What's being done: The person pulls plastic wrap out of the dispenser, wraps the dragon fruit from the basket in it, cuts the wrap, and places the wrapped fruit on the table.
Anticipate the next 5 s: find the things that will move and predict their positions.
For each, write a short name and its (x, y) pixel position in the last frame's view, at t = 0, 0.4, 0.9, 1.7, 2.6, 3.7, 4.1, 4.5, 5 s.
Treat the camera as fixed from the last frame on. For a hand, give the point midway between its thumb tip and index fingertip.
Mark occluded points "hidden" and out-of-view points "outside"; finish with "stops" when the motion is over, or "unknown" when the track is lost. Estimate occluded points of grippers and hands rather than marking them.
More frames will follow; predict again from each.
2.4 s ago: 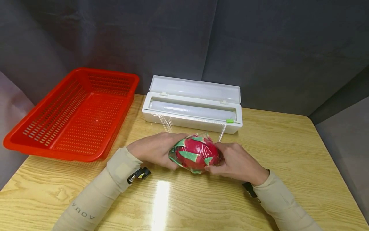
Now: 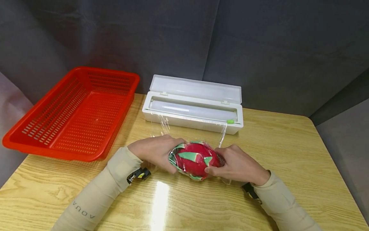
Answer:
left hand: (188, 160) (188, 161) (188, 163) (187, 159) (184, 153) (179, 154) stops
right hand: (213, 164) (214, 166) (214, 168) (215, 168) (214, 165) (219, 156) (222, 162) stops

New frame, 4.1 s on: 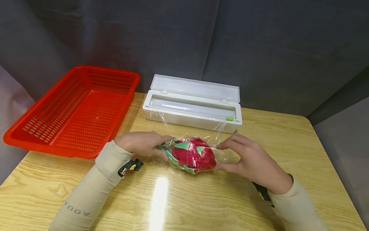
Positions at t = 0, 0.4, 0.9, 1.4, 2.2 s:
left hand: (179, 151) (180, 151) (179, 152) (176, 151) (182, 116)

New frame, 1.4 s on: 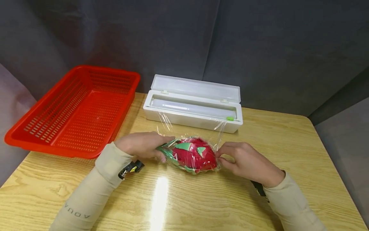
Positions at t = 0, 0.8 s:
left hand: (176, 152) (183, 117)

